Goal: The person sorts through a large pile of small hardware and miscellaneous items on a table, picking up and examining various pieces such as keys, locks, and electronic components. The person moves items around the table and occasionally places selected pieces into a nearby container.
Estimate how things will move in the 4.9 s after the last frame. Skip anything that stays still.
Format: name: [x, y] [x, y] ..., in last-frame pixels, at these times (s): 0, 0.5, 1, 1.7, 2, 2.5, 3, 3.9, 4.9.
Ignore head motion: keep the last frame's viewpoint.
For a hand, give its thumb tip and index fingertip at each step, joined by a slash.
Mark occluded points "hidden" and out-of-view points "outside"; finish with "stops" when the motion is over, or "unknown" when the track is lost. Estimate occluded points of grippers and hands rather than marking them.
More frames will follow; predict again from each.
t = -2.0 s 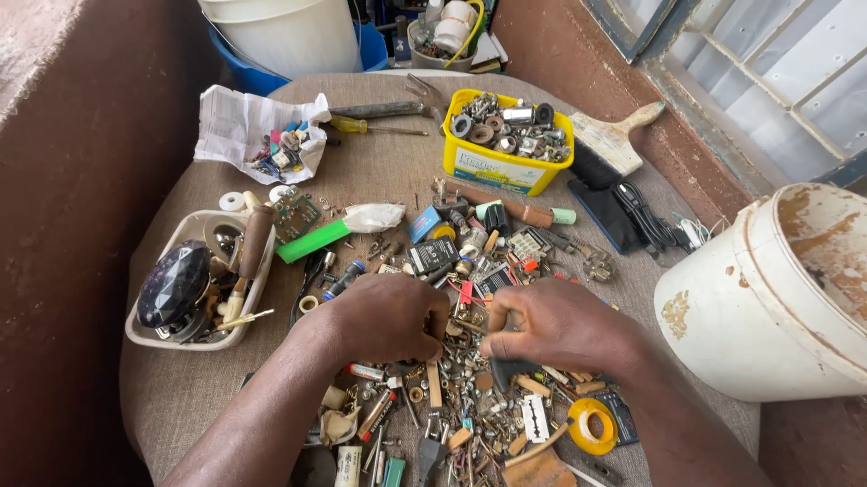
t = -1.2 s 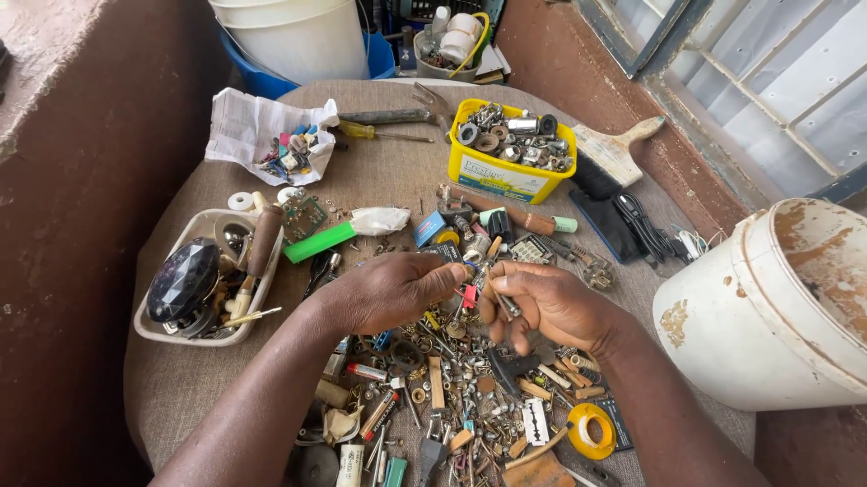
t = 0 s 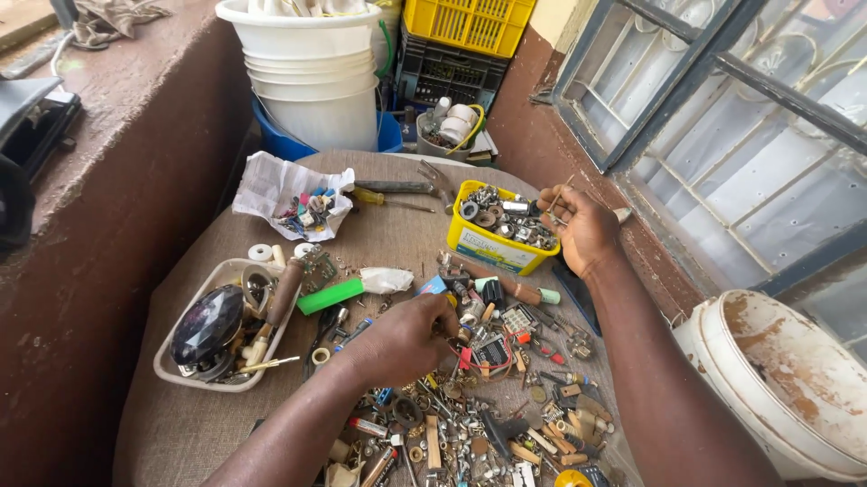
wooden clothespin half: [432, 441] [432, 441] [432, 441] [432, 441] [432, 441] [432, 441] [432, 441] [431, 397] [416, 418]
small bunch of metal nails: hidden hidden hidden hidden [459, 352] hidden hidden hidden [413, 471]
left hand: [448, 350]/[452, 335] [430, 323]/[441, 314] [428, 325]/[441, 316] [431, 326]/[439, 316] [427, 324]/[438, 314] [428, 326]/[437, 320] [422, 326]/[438, 323] [426, 329]/[440, 326] [429, 332]/[444, 330]
right hand: [566, 189]/[558, 189] [686, 295]/[682, 294] [720, 329]/[734, 331] [446, 387]/[448, 384] [475, 366]/[472, 360] [462, 372]/[459, 370] [415, 468]/[427, 449] [405, 465]/[429, 461] [408, 483]/[391, 486]

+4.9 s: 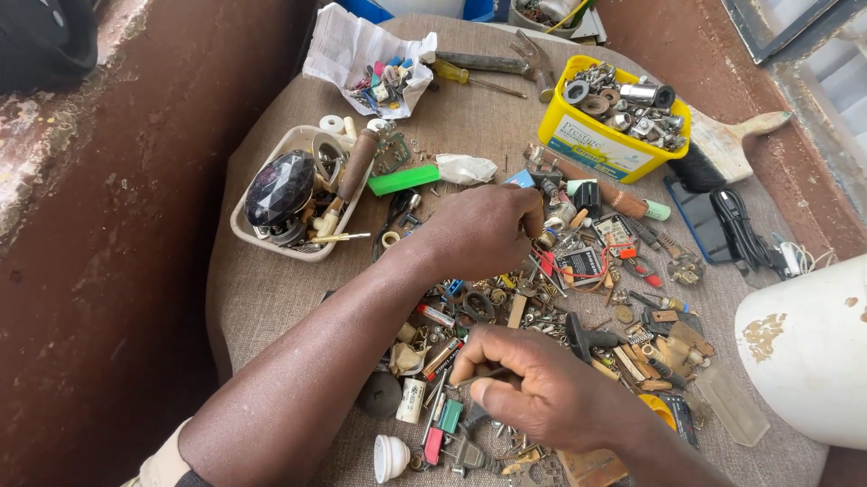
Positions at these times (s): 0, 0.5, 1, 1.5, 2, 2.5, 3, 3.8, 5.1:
wooden clothespin half: [516, 311] [516, 311] [516, 311] [516, 311] [499, 299] stops
small bunch of metal nails: [485, 375] [503, 328] [519, 289] [549, 287] [536, 299] [554, 326] [572, 298] [598, 299] [608, 327]
angled black plastic piece: [580, 338] hidden hidden hidden hidden hidden hidden [559, 321] hidden
left hand: [514, 236]/[530, 236] [512, 237]/[528, 238] [519, 237]/[528, 234] [517, 235]/[528, 233] [518, 239]/[531, 236] [518, 238]/[535, 236] [519, 244]/[537, 241] [530, 256]/[546, 257] [558, 276]/[547, 266]
right hand: [479, 385]/[460, 385] [511, 334]/[501, 326] [507, 291]/[511, 280] [537, 290]/[531, 278] [513, 295]/[513, 286] [550, 331]/[530, 316] [552, 311]/[540, 300] [578, 305]/[573, 306] [597, 335]/[587, 326]

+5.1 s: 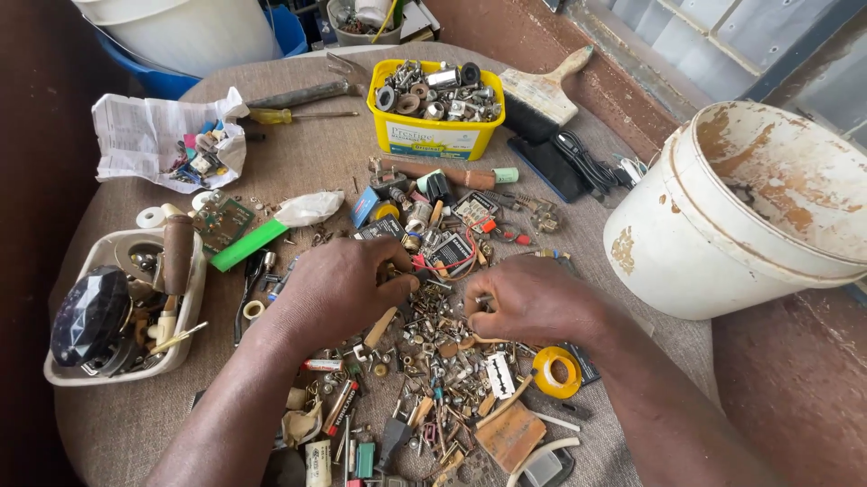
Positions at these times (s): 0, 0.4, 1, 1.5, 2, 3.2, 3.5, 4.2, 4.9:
small bunch of metal nails: [484, 303] [481, 293] [497, 259] [471, 290] [493, 264] [458, 431] [498, 396] [485, 401] [511, 364]
right hand: [474, 316]/[468, 309] [467, 307]/[467, 308] [479, 270]/[473, 270] [454, 302]/[456, 306] [474, 289]/[478, 289] [468, 441]/[463, 445] [487, 417]/[493, 409] [457, 419]/[446, 411] [506, 361]/[503, 367]

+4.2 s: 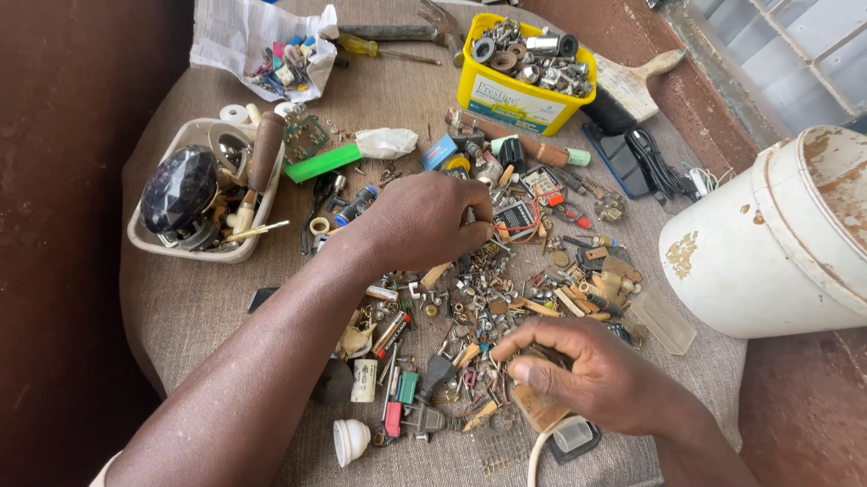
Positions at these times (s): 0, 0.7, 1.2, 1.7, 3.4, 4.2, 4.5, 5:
small bunch of metal nails: [545, 356] [580, 327] hidden hidden hidden hidden hidden hidden
left hand: [484, 227]/[481, 225] [485, 224]/[481, 224] [482, 225]/[478, 224] [484, 223]/[481, 224] [490, 218]/[477, 219] [487, 226]/[484, 225] [485, 226]/[481, 225] [461, 213]/[481, 218]
right hand: [517, 366]/[500, 360] [576, 323]/[570, 328] [541, 355]/[513, 366] [512, 405]/[511, 396] unknown

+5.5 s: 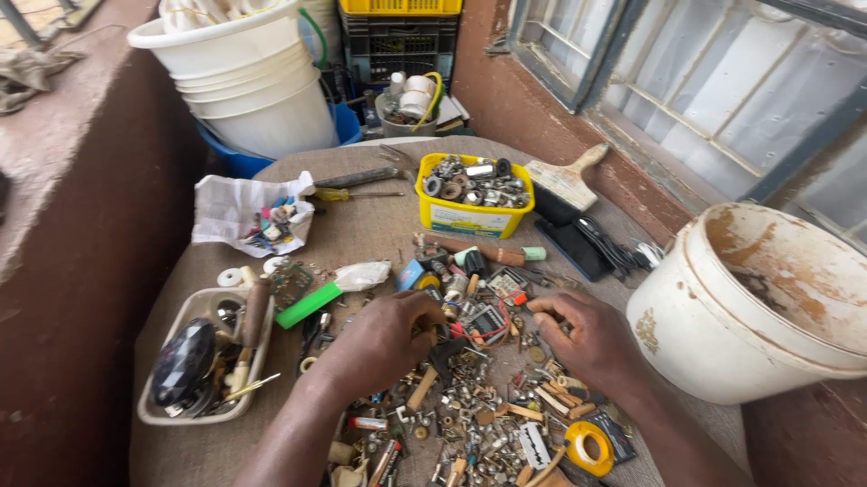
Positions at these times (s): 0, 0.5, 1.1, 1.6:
left hand: [427, 336]/[437, 332] [438, 349]/[443, 330] [444, 347]/[444, 334] [439, 320]/[434, 322]

